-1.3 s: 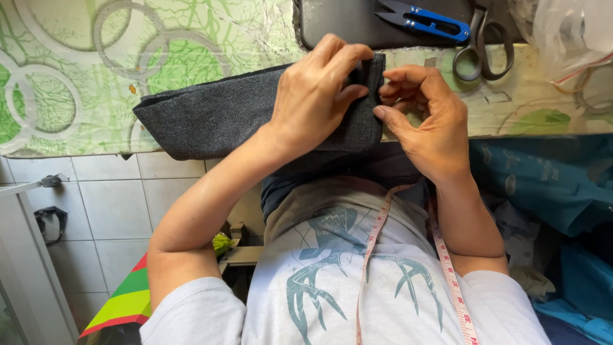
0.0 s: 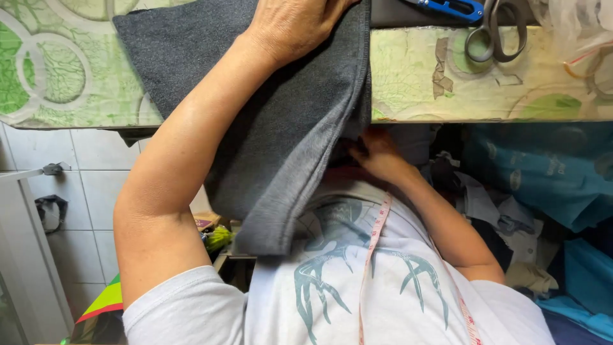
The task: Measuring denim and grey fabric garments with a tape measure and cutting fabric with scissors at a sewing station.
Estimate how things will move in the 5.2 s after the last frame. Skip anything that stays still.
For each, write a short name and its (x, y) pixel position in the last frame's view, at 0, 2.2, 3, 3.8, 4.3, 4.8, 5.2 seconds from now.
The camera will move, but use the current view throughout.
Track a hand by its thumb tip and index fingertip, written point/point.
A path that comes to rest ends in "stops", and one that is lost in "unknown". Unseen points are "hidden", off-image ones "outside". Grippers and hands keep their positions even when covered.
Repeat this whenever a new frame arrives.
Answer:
dark grey fabric garment: (283, 105) (280, 105) (234, 61) (248, 54) stops
pink and white tape measure: (382, 216) (382, 216) (382, 216) (391, 179) (361, 125) (342, 126) (353, 116)
right hand: (348, 147)/(359, 148) (362, 175)/(370, 158) (416, 205)/(428, 207) (358, 101)/(328, 85) (383, 192)/(377, 183) (382, 103)/(383, 88) (346, 134)/(351, 121)

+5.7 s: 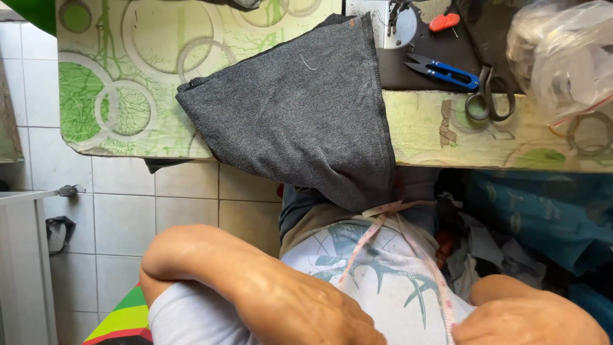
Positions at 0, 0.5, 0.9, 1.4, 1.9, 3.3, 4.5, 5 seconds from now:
pink and white tape measure: (381, 216) (339, 220) (372, 242) (374, 165) (380, 145) (378, 149) (384, 160) (384, 156)
orange tailor's chalk: (443, 22) (443, 22) (443, 22) (443, 22) (443, 22) (443, 22) hidden (387, 56)
left hand: (312, 326)/(331, 319) (257, 344)/(263, 328) (339, 243)/(332, 235) (323, 157)/(305, 145) (339, 58)/(340, 51) (363, 102)/(348, 47) (378, 118)/(353, 43) (377, 120)/(351, 45)

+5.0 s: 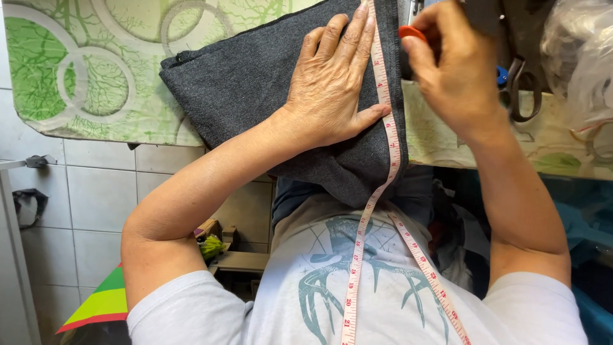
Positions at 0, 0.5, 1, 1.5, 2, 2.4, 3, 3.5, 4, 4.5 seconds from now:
dark grey fabric garment: (278, 96) (278, 96) (278, 96) (278, 96) (278, 96) (278, 96) (278, 96) (314, 109) (325, 109) (327, 106)
pink and white tape measure: (394, 149) (394, 147) (393, 149) (394, 148) (393, 149) (394, 150) (398, 156) stops
orange tailor's chalk: (412, 34) (382, 24) (392, 35) (389, 54) (404, 70) (426, 53) (454, 31) (478, 13) stops
left hand: (391, 109)/(372, 18) (392, 110)/(370, 18) (393, 108)/(371, 20) (392, 110)/(379, 26) (393, 108)/(378, 26) (391, 106)/(378, 26) (375, 57)/(361, 41) (370, 27)/(370, 4) (377, 23)/outside (288, 86)/(297, 84)
right hand: (409, 35)/(418, 29) (388, 22)/(387, 25) (397, 32)/(390, 33) (393, 50)/(393, 52) (406, 64)/(405, 68) (393, 81)/(396, 86) unknown

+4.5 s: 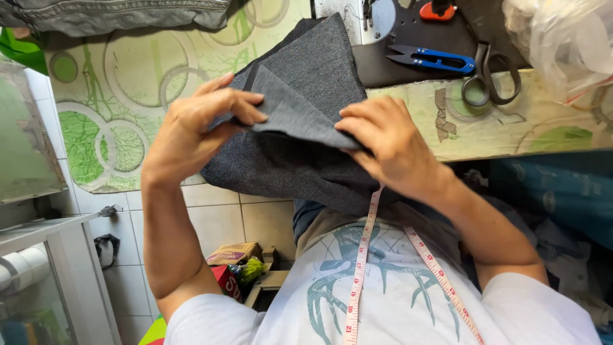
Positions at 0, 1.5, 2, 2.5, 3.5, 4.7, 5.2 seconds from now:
dark grey fabric garment: (297, 129) (263, 118) (269, 125) (273, 132) stops
pink and white tape measure: (374, 203) (417, 169) (467, 138) (463, 137) (447, 123) (435, 124) (438, 127)
left hand: (252, 122)/(255, 120) (355, 132)/(346, 139) (372, 113)/(349, 54) (374, 128)/(361, 84) (365, 112)/(344, 73) (366, 118)/(349, 63) (367, 118)/(350, 64)
right hand: (345, 143)/(343, 120) (421, 126)/(416, 103) (418, 40)/(408, 43) (380, 53)/(384, 52) (390, 30)/(391, 28) (393, 48)/(387, 50) outside/(509, 3)

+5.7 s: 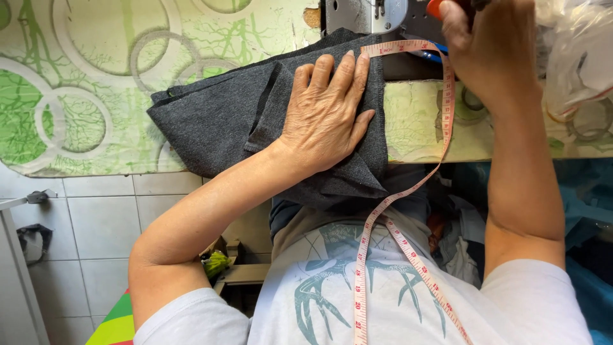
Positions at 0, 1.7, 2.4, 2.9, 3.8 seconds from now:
pink and white tape measure: (447, 134) hidden (378, 183) (395, 168) (381, 171)
left hand: (374, 113)/(363, 53) (378, 111)/(363, 74) (356, 98)/(371, 72) (358, 102)/(368, 68) (380, 129)/(365, 59)

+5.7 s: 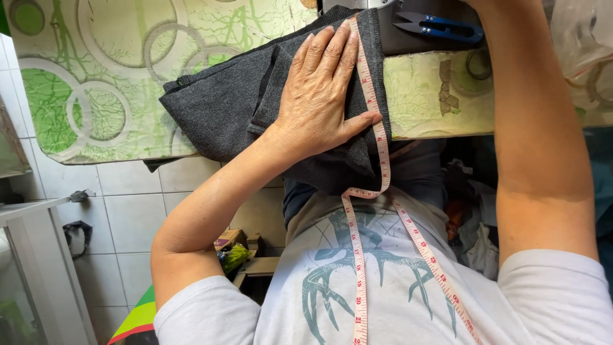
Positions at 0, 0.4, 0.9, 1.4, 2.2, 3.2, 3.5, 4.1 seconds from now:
dark grey fabric garment: (274, 103) (274, 103) (274, 103) (274, 103) (274, 103) (274, 103) (280, 113) (283, 116)
pink and white tape measure: (383, 149) (379, 149) (378, 148) (378, 148) (378, 147) (378, 145) (378, 135) (360, 141)
orange tailor's chalk: hidden (397, 15) (362, 25) (370, 25) (365, 79) hidden hidden outside
left hand: (384, 115)/(356, 33) (382, 116)/(353, 34) (381, 117)/(352, 34) (380, 117)/(353, 36) (381, 117)/(355, 36) (374, 110)/(347, 47) (337, 122)/(309, 66) (296, 148)/(263, 100)
right hand: outside/(436, 1) (389, 23)/(394, 18) (365, 20)/(367, 20) (371, 13)/(377, 17) (378, 64)/(384, 70) (355, 85)/(357, 60) (382, 81)/(369, 64) (361, 130)/(365, 109)

